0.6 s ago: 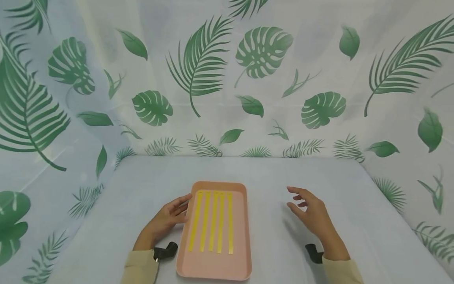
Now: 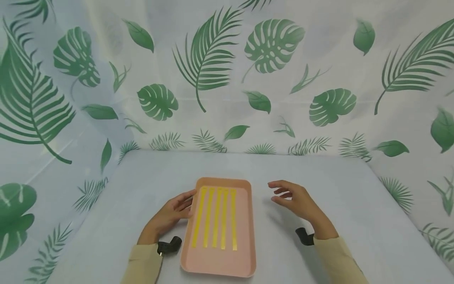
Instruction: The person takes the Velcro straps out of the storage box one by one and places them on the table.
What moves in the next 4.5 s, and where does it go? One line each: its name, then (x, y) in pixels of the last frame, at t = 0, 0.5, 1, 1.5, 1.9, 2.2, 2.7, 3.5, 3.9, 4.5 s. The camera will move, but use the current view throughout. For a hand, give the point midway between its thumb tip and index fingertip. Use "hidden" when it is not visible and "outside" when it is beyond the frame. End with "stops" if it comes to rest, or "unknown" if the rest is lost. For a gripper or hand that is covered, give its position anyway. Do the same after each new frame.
yellow Velcro strap: (199, 217) (199, 217) (199, 217) (199, 217) (199, 217) (199, 217) (199, 217) (198, 215) (196, 216) (192, 198)
right hand: (277, 192) (263, 189) (251, 186) (237, 185) (228, 186) (220, 188) (211, 195) (207, 202) (206, 204) (206, 189)

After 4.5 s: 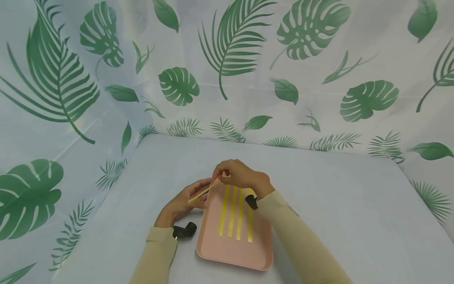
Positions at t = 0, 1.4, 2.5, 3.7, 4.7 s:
yellow Velcro strap: (209, 188) (250, 167) (284, 182) (287, 209) (287, 210)
right hand: (225, 180) (257, 169) (290, 180) (291, 205) (295, 200)

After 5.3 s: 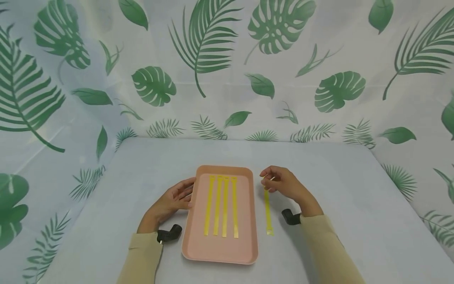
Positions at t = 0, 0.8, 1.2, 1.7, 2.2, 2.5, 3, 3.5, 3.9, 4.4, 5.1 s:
yellow Velcro strap: (209, 205) (209, 205) (209, 205) (209, 205) (209, 205) (209, 205) (209, 205) (209, 205) (208, 205) (204, 189) (211, 172)
right hand: (269, 180) (254, 175) (245, 173) (233, 175) (224, 180) (221, 183) (218, 190) (217, 191) (218, 192) (216, 184) (222, 179)

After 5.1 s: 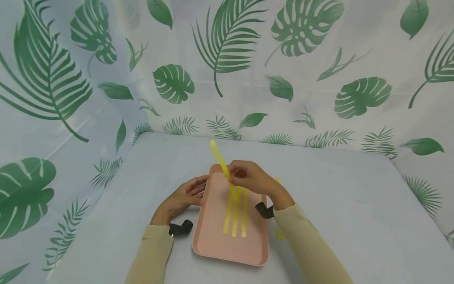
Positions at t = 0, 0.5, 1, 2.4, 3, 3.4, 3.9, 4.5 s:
yellow Velcro strap: (226, 171) (245, 177) (272, 183) (305, 205) (309, 209) (302, 202) stops
right hand: (236, 179) (252, 181) (274, 183) (302, 204) (303, 209) (310, 207) (302, 198) (286, 189)

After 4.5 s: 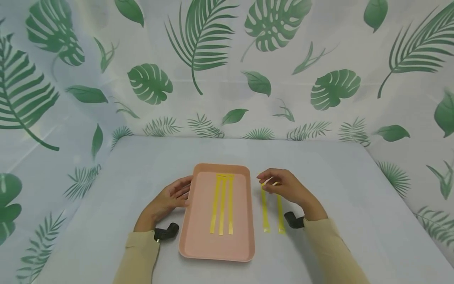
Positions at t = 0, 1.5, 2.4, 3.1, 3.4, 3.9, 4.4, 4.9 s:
yellow Velcro strap: (216, 204) (216, 204) (215, 203) (212, 202) (210, 192) (219, 177) (233, 171) (252, 175)
right hand: (268, 183) (223, 182) (225, 192) (224, 188) (220, 181) (225, 177) (242, 174) (259, 175)

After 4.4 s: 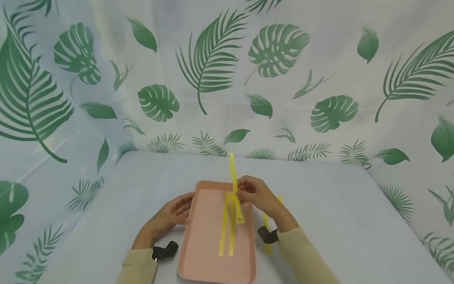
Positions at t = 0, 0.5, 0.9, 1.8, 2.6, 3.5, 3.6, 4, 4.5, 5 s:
yellow Velcro strap: (235, 188) (254, 192) (266, 198) (293, 216) (297, 229) stops
right hand: (243, 191) (261, 192) (272, 195) (300, 214) (305, 226) (300, 210) (297, 208) (281, 202) (265, 199) (256, 197)

